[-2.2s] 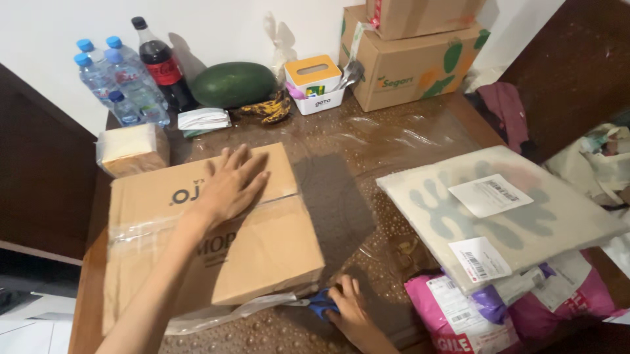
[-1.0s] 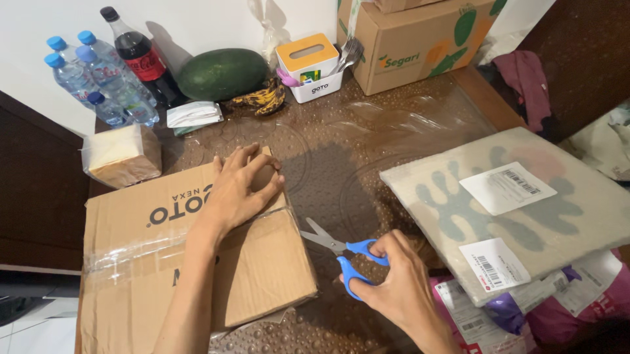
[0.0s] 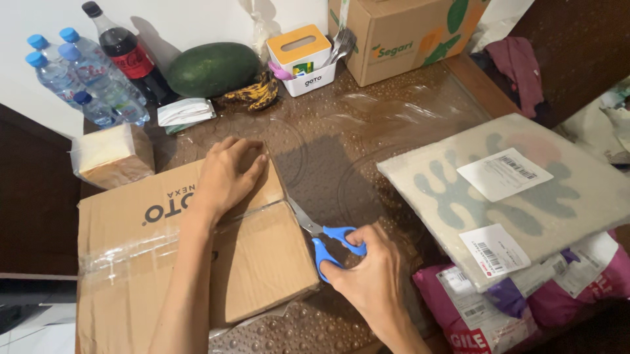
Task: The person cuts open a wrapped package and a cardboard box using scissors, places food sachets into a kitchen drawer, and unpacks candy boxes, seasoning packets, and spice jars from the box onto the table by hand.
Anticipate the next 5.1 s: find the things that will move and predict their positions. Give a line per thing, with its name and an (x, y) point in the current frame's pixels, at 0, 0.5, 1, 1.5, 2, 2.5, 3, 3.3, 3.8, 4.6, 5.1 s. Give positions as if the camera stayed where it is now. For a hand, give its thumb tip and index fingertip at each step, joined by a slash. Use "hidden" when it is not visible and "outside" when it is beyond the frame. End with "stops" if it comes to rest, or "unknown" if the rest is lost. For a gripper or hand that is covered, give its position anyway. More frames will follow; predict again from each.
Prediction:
brown GOTO cardboard box: (193, 254) (193, 253) (192, 250) (203, 244) (196, 235) (217, 231) (216, 207) (207, 206) (211, 208) (220, 199) (219, 198)
blue-handled scissors: (318, 232) (323, 228) (314, 188) (351, 250) (331, 173) (172, 80) (202, 69) (338, 236) (333, 277) (318, 257) (315, 251)
left hand: (263, 159)/(259, 146) (262, 158)/(258, 144) (260, 157)/(257, 142) (160, 172)/(149, 167) (90, 205)/(84, 225) (192, 340)/outside (273, 305)/(271, 297) (271, 307)/(269, 324) (235, 135)/(229, 122) (241, 131)/(235, 122) (239, 131)/(233, 121)
right hand: (329, 259)/(353, 245) (336, 253)/(360, 239) (319, 213)/(345, 202) (322, 273)/(337, 256) (304, 191)/(316, 191) (175, 100)/(192, 100) (213, 118)/(234, 98) (340, 266)/(367, 258) (330, 311)/(361, 308) (308, 286)/(338, 291) (304, 280)/(333, 285)

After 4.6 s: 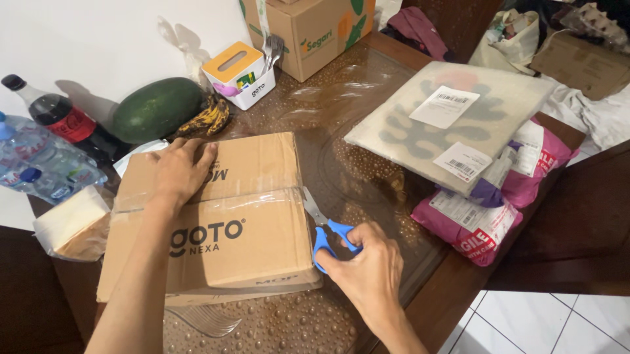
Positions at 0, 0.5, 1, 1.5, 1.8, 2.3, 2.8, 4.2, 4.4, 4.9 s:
brown GOTO cardboard box: (212, 216) (210, 215) (209, 219) (206, 222) (188, 230) (192, 216) (205, 212) (198, 216) (195, 220) (201, 223)
blue-handled scissors: (323, 222) (319, 218) (313, 207) (318, 203) (325, 171) (334, 195) (326, 186) (303, 185) (300, 186) (279, 188)
left hand: (213, 146)/(202, 142) (211, 146)/(200, 142) (209, 147)/(200, 143) (209, 146)/(199, 141) (302, 221)/(246, 175) (292, 213)/(269, 212) (299, 232)/(282, 204) (288, 212)/(277, 207) (289, 219)/(278, 210) (294, 222)/(287, 216)
right hand: (323, 250)/(350, 244) (318, 246)/(344, 240) (314, 231)/(339, 225) (327, 230)/(347, 220) (340, 199)/(354, 192) (350, 204)/(364, 211) (339, 193)/(358, 189) (313, 194)/(341, 184) (310, 196)/(336, 182) (286, 196)/(319, 185)

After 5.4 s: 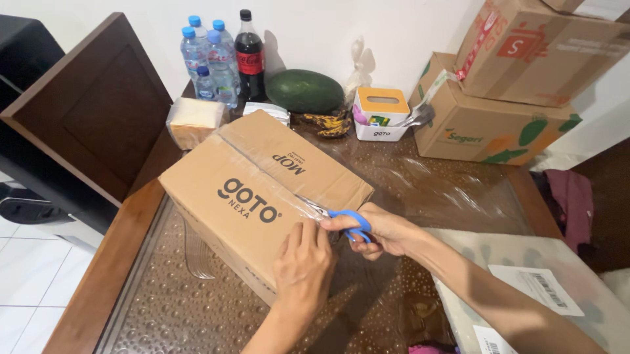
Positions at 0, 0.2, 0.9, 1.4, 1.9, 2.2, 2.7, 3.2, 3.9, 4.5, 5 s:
brown GOTO cardboard box: (264, 199) (263, 199) (264, 203) (257, 205) (257, 205) (255, 207) (255, 210) (255, 211) (269, 209) (260, 209) (260, 207)
blue-handled scissors: (329, 213) (327, 212) (324, 206) (322, 204) (314, 200) (319, 198) (299, 190) (279, 180) (298, 123) (264, 129) (279, 136)
left hand: (325, 246)/(320, 232) (327, 253)/(317, 231) (330, 254)/(327, 252) (329, 251)/(325, 252) (329, 248)/(326, 248) (328, 258)/(331, 247) (331, 258)/(330, 251) (331, 258)/(327, 256) (353, 225)/(329, 208) (322, 213)/(305, 213) (275, 203)/(270, 185)
right hand: (327, 223)/(362, 235) (325, 219)/(356, 229) (318, 213)/(353, 224) (317, 204)/(337, 215) (307, 195)/(330, 213) (317, 187)/(346, 208) (292, 177)/(319, 197) (270, 167)/(297, 190) (295, 154)/(304, 141) (266, 155)/(278, 122) (293, 162)/(296, 123)

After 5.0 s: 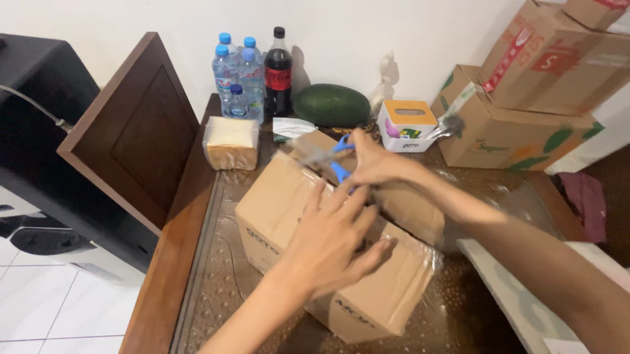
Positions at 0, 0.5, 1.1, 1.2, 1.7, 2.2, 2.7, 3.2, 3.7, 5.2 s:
brown GOTO cardboard box: (335, 236) (332, 230) (324, 245) (322, 247) (324, 240) (324, 238) (329, 252) (328, 249) (340, 231) (334, 228)
blue-handled scissors: (332, 159) (409, 95) (394, 189) (401, 182) (388, 189) (398, 176) (475, 250) (425, 317) (452, 231) (481, 176)
left hand: (384, 240)/(367, 220) (320, 285)/(295, 275) (243, 253)/(220, 227) (245, 255)/(225, 230) (253, 252)/(235, 226) (285, 232)/(259, 167) (221, 151)/(190, 127) (288, 173)/(287, 180) (266, 208)/(280, 222) (309, 183)/(299, 163)
right hand: (349, 184)/(348, 145) (399, 113)/(425, 103) (385, 199)/(392, 195) (388, 195)/(399, 187) (383, 208)/(388, 202) (380, 185)/(382, 183) (466, 271)/(482, 255) (384, 308)/(424, 307) (423, 251)/(430, 231) (475, 182)/(482, 189)

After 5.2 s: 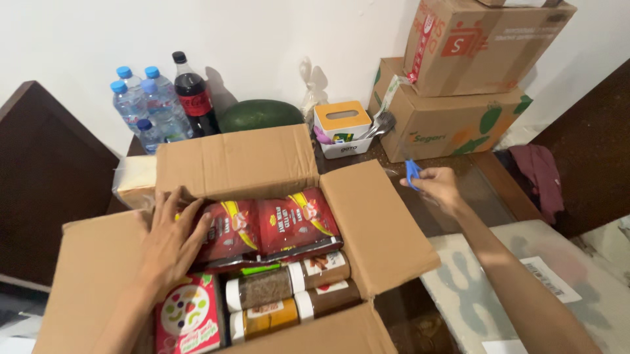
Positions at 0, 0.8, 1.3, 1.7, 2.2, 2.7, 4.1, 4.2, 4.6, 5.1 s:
blue-handled scissors: (411, 172) (374, 120) (380, 217) (385, 292) hidden hidden hidden hidden hidden hidden
strip of dark red sachets: (261, 228) (261, 228) (261, 228) (261, 228) (261, 228) (256, 228) (268, 123) (252, 104) (224, 111) (228, 134)
left hand: (207, 221)/(198, 199) (208, 223)/(202, 202) (224, 227)/(215, 199) (215, 212)/(207, 195) (202, 209)/(195, 200) (189, 225)/(193, 215) (260, 247)/(222, 160) (262, 235)/(231, 149) (259, 180)/(222, 126) (203, 157)/(177, 106)
right hand: (405, 179)/(414, 185) (383, 116)/(377, 111) (404, 222)/(406, 217) (388, 300)/(394, 294) (453, 224)/(464, 214) (273, 263)/(251, 205) (216, 56)/(212, 47) (182, 16)/(200, 17) outside outside

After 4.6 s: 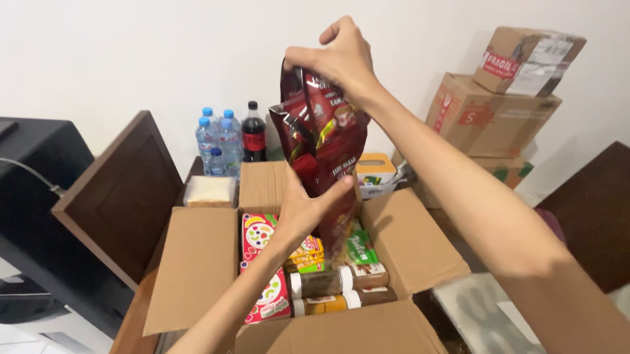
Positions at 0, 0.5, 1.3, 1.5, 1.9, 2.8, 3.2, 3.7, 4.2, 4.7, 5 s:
strip of dark red sachets: (323, 143) (326, 156) (339, 140) (334, 143) (329, 126) (304, 124) (321, 177) outside hidden outside outside
left hand: (348, 183)/(320, 151) (321, 163)/(307, 135) (304, 149)/(293, 91) (279, 104)/(283, 66) (301, 38)/(298, 17) (251, 53)/(262, 64) (229, 206)/(292, 187) outside unknown
right hand: (291, 61)/(328, 41) (334, 58)/(335, 37) (341, 61)/(332, 30) (361, 83)/(352, 40) (371, 84)/(356, 65) outside outside unknown

